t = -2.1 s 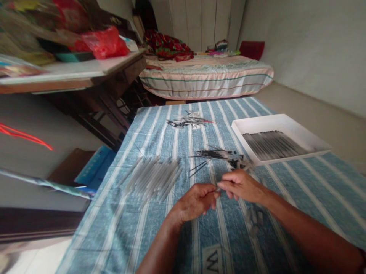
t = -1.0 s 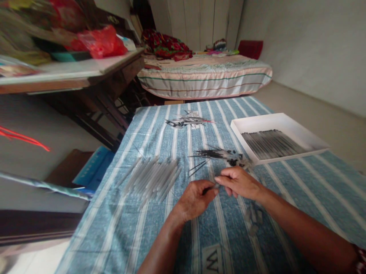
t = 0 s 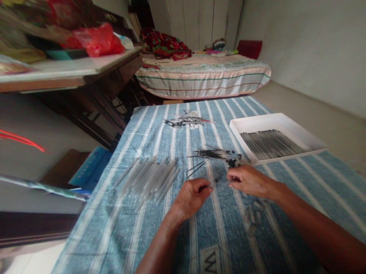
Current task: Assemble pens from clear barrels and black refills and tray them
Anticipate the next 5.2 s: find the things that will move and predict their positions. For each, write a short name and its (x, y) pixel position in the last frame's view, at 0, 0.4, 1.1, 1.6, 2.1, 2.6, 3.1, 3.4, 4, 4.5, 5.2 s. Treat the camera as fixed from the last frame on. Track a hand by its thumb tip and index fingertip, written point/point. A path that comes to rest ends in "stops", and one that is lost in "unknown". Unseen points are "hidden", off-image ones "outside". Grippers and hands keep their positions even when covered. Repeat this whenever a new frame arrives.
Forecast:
clear pen barrel: (207, 186) (210, 190) (189, 178) (189, 180) (190, 184) (188, 176) (255, 138) (258, 142) (256, 143) (256, 143) hidden
translucent pen cap: (230, 177) (227, 181) (213, 202) (207, 196) (200, 195) (197, 186) hidden hidden hidden hidden hidden
left hand: (213, 190)/(213, 196) (215, 193)/(216, 200) (191, 169)/(187, 168) (187, 171)/(183, 169) (179, 165)/(184, 168) (181, 163)/(186, 164) (200, 167)/(201, 166) (210, 172)/(209, 172) (212, 175)/(212, 176) (215, 177)/(214, 178) (182, 171)/(184, 169)
right hand: (230, 185)/(233, 187) (226, 186)/(226, 186) (214, 203)/(216, 202) (206, 199)/(207, 196) (202, 199)/(205, 204) (198, 189)/(199, 195) (257, 143)/(257, 146) (261, 145)/(261, 148) (259, 144)/(261, 150) (258, 144)/(262, 150) (230, 161)/(230, 164)

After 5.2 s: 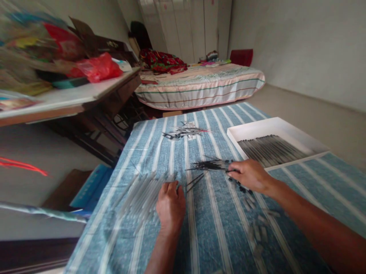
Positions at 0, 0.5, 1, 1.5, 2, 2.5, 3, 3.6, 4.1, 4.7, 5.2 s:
clear pen barrel: hidden hidden (169, 184) (176, 191) (182, 194) (184, 196) (191, 196) (191, 195) (201, 194) (210, 208) (212, 213)
black pen refill: (196, 183) (196, 183) (191, 187) (192, 184) (195, 183) (196, 188) (200, 192) hidden hidden hidden hidden
black pen end plug: hidden hidden hidden hidden hidden hidden hidden hidden (249, 189) (240, 198) (236, 209)
left hand: (182, 187)/(183, 184) (175, 192)/(176, 194) (174, 195)/(176, 196) (184, 188)/(186, 187) (190, 192)/(194, 189) (196, 195)/(200, 194) (201, 195)/(203, 194) (201, 196)/(202, 190) (208, 198)/(208, 192) (223, 213)/(224, 210) (225, 220)/(226, 212)
right hand: (230, 173)/(230, 175) (203, 185)/(203, 187) (198, 182)/(199, 186) (205, 177)/(204, 177) (208, 175)/(206, 176) (209, 177)/(209, 179) (212, 180)/(214, 182) (237, 182)/(239, 185) (254, 192)/(253, 192) (244, 205)/(238, 200) (238, 214)/(236, 210)

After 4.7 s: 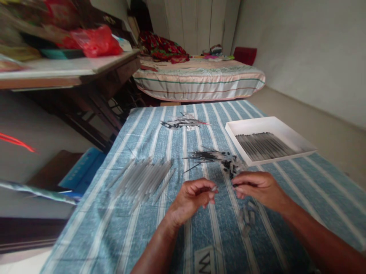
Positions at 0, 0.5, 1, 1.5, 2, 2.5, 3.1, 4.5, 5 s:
clear pen barrel: (206, 190) (208, 194) (209, 195) (209, 195) (210, 196) (210, 197) (210, 198) (211, 195) (211, 194)
black pen end plug: (234, 183) (230, 192) (228, 190) (221, 191) (220, 192) (220, 194) hidden hidden hidden
left hand: (218, 195)/(219, 192) (220, 200)/(220, 194) (220, 200)/(221, 196) (220, 201)/(222, 198) (220, 200)/(221, 200) (218, 201)/(221, 208) (218, 201)/(221, 209) (220, 200)/(222, 202) (216, 198)/(218, 202)
right hand: (237, 189)/(232, 185) (232, 196)/(230, 192) (229, 194)/(230, 190) (223, 194)/(224, 191) (222, 194)/(223, 192) (223, 197)/(222, 197) (220, 194)/(229, 205) (219, 189)/(229, 200) (216, 189)/(225, 199)

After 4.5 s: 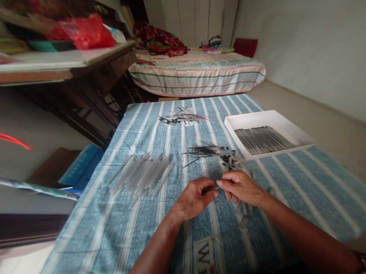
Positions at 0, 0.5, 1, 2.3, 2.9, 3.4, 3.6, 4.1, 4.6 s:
clear pen barrel: (209, 189) (209, 188) (207, 181) (188, 180) (188, 180) (205, 170) (246, 136) (253, 140) (252, 140)
translucent pen cap: hidden hidden (249, 174) (199, 201) (195, 195) (208, 176) hidden hidden hidden
black pen end plug: hidden hidden (213, 177) (178, 159) (178, 160) (222, 132) (236, 124) hidden hidden
left hand: (218, 194)/(220, 196) (215, 192)/(216, 195) (215, 183)/(213, 188) (189, 166)/(185, 167) (188, 163)/(185, 169) (196, 165)/(193, 162) (196, 165)/(193, 164) (206, 170)/(203, 171) (207, 172)/(204, 173)
right hand: (217, 184)/(227, 194) (214, 183)/(223, 193) (251, 174)/(255, 176) (199, 205)/(200, 210) (194, 198)/(198, 206) (210, 178)/(214, 186) (246, 143)/(247, 150) (254, 140)/(256, 143) (254, 140)/(258, 146)

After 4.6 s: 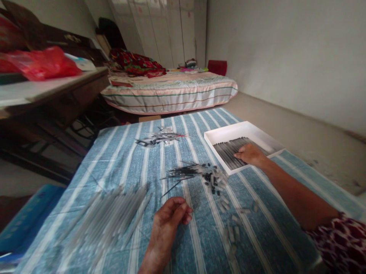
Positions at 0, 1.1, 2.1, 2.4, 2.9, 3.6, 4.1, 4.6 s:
clear pen barrel: hidden hidden (140, 207) (154, 207) (157, 209) (157, 207) (171, 211) (181, 214)
black pen refill: (172, 188) (172, 188) (167, 197) (169, 196) (168, 198) hidden hidden hidden
black pen end plug: hidden hidden hidden hidden hidden hidden (214, 191) (192, 206)
left hand: (187, 203)/(186, 204) (148, 206)/(148, 210) (147, 204)/(151, 196) (162, 205)/(166, 197) (166, 206)/(171, 200) (163, 206)/(166, 194) (181, 211)/(184, 202) (189, 216)/(191, 210)
right hand: (235, 155)/(240, 160) (219, 178)/(223, 183) (173, 195)/(174, 197) (179, 189)/(176, 188) (180, 190)/(179, 190) (212, 188)/(214, 191) (217, 195)/(220, 197) (193, 210)/(194, 205)

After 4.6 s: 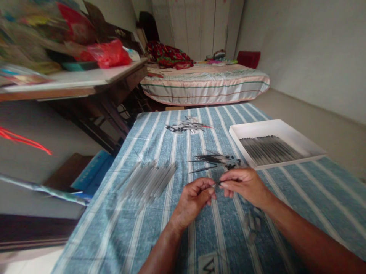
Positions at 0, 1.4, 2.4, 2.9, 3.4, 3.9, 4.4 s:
clear pen barrel: (208, 187) (211, 194) (211, 196) (212, 197) (213, 197) (215, 192) (218, 194)
left hand: (216, 190)/(217, 187) (220, 197)/(221, 198) (220, 199)/(221, 202) (221, 199)/(221, 201) (221, 200)/(220, 200) (216, 195)/(218, 202) (218, 199)/(217, 204)
right hand: (220, 185)/(220, 183) (221, 191)/(220, 193) (219, 193)/(232, 203) (220, 190)/(230, 202) (219, 189)/(228, 201) (221, 183)/(231, 195) (222, 185)/(234, 196)

